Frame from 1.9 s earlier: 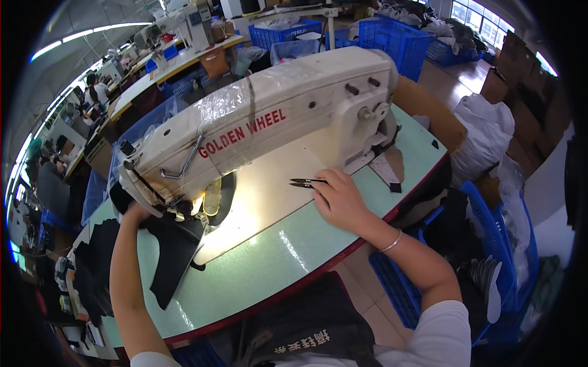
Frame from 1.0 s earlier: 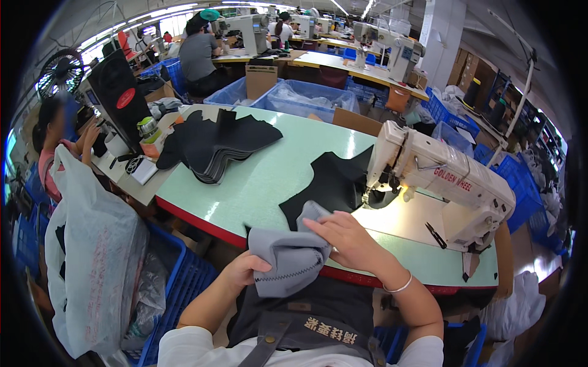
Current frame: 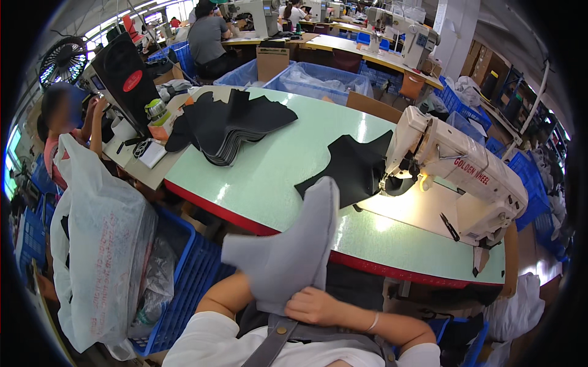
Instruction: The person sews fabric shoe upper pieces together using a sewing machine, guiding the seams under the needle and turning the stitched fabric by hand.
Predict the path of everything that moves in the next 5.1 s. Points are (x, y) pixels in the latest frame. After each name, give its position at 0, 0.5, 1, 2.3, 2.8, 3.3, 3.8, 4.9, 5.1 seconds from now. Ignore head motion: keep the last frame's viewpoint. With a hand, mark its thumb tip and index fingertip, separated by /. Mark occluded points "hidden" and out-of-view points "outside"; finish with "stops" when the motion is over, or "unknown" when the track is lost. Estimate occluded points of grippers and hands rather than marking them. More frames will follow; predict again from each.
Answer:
gray stitched fabric bootie: (287, 250) (306, 277) (320, 288) hidden hidden hidden hidden hidden hidden
black shoe upper with gray lining: (349, 169) (349, 169) (349, 169) (353, 172) (352, 175) (356, 165) (361, 166) (363, 174) (363, 169)
left hand: (338, 262)/(360, 226) (363, 276)/(378, 250) (323, 291)/(336, 272) (298, 200)/(322, 199) (324, 198)/(328, 198) (340, 191)/(344, 188) (346, 201)/(350, 197) (360, 213)/(368, 207) (360, 211)/(368, 206)
right hand: (298, 313)/(293, 309) (330, 307)/(336, 302) (377, 291)/(382, 288) (435, 206)/(429, 195) (405, 211)/(399, 205) (405, 215)/(400, 215) (392, 215)/(397, 212) (385, 222)/(381, 206) (381, 223)/(381, 207)

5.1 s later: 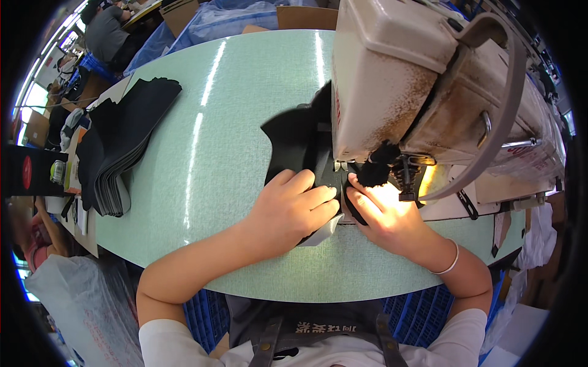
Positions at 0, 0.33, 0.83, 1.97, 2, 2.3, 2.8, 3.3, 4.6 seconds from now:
black shoe upper with gray lining: (301, 147) (301, 135) (297, 148) (299, 139) (300, 140) (301, 126) (299, 121) (303, 120) (313, 125)
left hand: (316, 217)/(328, 206) (315, 215)/(329, 205) (314, 228)/(331, 215) (318, 221)/(330, 210) (320, 220)/(331, 210) (328, 206)/(325, 203) (328, 206)/(330, 200) (327, 198)/(332, 192) (324, 183)/(332, 178)
right hand: (358, 212)/(353, 192) (351, 207)/(347, 191) (379, 216)/(372, 195) (359, 219)/(351, 194) (358, 219)/(350, 193) (359, 217)/(350, 191) (377, 205)/(357, 184) (408, 181)/(408, 172) (364, 212)/(352, 188)

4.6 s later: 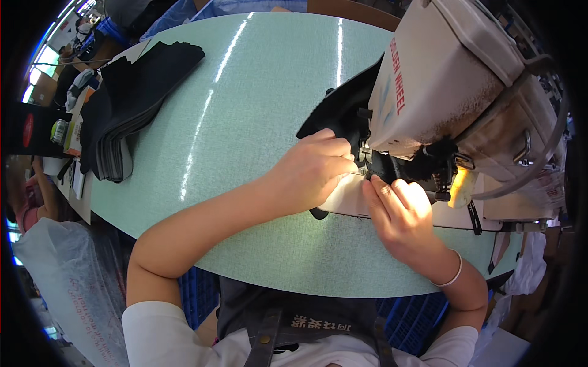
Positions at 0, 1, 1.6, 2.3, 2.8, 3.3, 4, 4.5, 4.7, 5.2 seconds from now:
black shoe upper with gray lining: (342, 112) (347, 97) (344, 108) (348, 125) (348, 129) (347, 116) (351, 100) (347, 120) stops
left hand: (343, 173)/(352, 169) (323, 172)/(325, 170) (330, 188)/(334, 183) (316, 186)/(329, 181) (336, 206)/(352, 194) (336, 194)/(353, 179) (346, 184)/(353, 150) (323, 175)/(348, 147) (313, 159)/(340, 142) (311, 151)/(331, 144)
right hand: (380, 209)/(372, 182) (391, 192)/(379, 175) (389, 197)/(374, 180) (407, 200)/(386, 185) (390, 209)/(376, 187) (389, 198)/(377, 176) (391, 178)/(383, 152) (390, 203)/(387, 182) (427, 277)/(432, 263) (438, 346)/(446, 339)

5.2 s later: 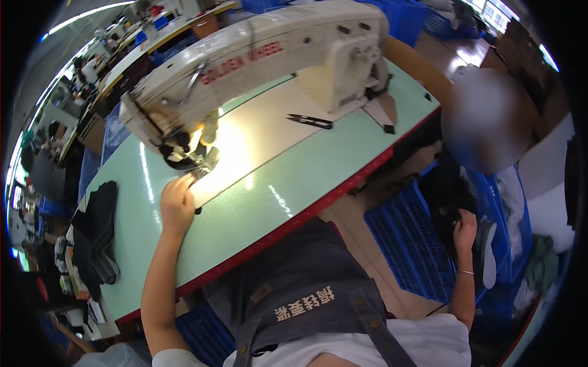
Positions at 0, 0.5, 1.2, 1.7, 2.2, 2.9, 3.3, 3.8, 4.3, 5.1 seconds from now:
black thread snips: (311, 121) (311, 121) (311, 121) (311, 121) (311, 121) (282, 146) (248, 177) (243, 167) (254, 146) (254, 146)
stack of black fabric soles: (447, 220) (447, 220) (450, 243) (476, 237) (375, 135) (332, 132) (326, 131) (310, 126) stops
left hand: (185, 192)/(190, 179) (166, 188)/(170, 178) (163, 188)/(168, 178) (172, 200)/(176, 190) (181, 209)/(183, 197) (289, 169)/(285, 154) (247, 194)/(245, 188) (243, 203)/(244, 194) (165, 245)/(162, 239) (112, 227)/(106, 234)
right hand: (460, 222)/(460, 210) (463, 253)/(466, 246) (448, 272)/(464, 240) (483, 255)/(492, 232) (407, 148)/(392, 104) (301, 129)/(296, 92) (276, 118)/(275, 87) (271, 165)/(262, 157) (281, 112)/(277, 101) (308, 77)/(304, 64)

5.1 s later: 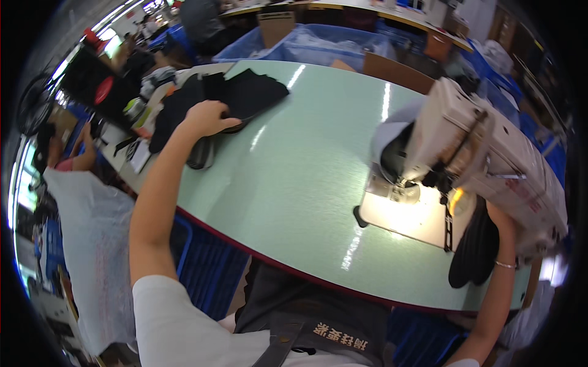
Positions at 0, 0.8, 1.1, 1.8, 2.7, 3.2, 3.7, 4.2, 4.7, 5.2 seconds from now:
black shoe upper with gray lining: (216, 103) (274, 171) (275, 192) (302, 243) (319, 240) (316, 236) (316, 236) (329, 237) (330, 226) (331, 208)
single black fabric sole: hidden (425, 197) (409, 203) (406, 212) (421, 215) (423, 212) (424, 216) (430, 230) (420, 258) (396, 254)
left hand: (239, 123)/(223, 119) (332, 210)/(312, 201) (344, 202)/(365, 159) (353, 244)/(372, 210) (368, 249)/(381, 206) (375, 240)/(375, 205) (374, 238)/(384, 196) (368, 253)/(379, 203) (365, 258)/(377, 204) (364, 246)/(382, 198)
right hand: (489, 194)/(495, 181) (459, 205)/(444, 195) (417, 212)/(404, 194) (399, 228)/(392, 206) (402, 227)/(396, 201) (406, 225)/(397, 195) (404, 221)/(398, 192) (413, 223)/(405, 210) (408, 221)/(403, 206) (398, 227)/(395, 207)

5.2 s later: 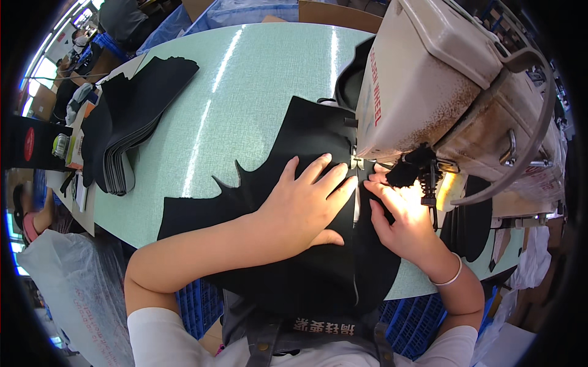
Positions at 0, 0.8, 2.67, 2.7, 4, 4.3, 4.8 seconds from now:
black shoe upper with gray lining: (280, 206) (269, 178) (283, 137) (283, 137) (293, 109) (286, 117) (283, 121)
single black fabric sole: (377, 243) (368, 226) (376, 192) (376, 192) (369, 171) (367, 169) (366, 167)
left hand: (334, 240)/(349, 178) (332, 241)/(350, 174) (315, 241)/(319, 238) (315, 239)/(319, 236) (332, 192)/(327, 196) (339, 191)/(337, 194) (340, 196)/(341, 194)
right hand: (375, 208)/(369, 185) (363, 204)/(363, 170) (396, 196)/(372, 173) (395, 196)/(371, 173) (392, 193)/(372, 173) (388, 196)/(372, 174) (373, 195)/(359, 171)

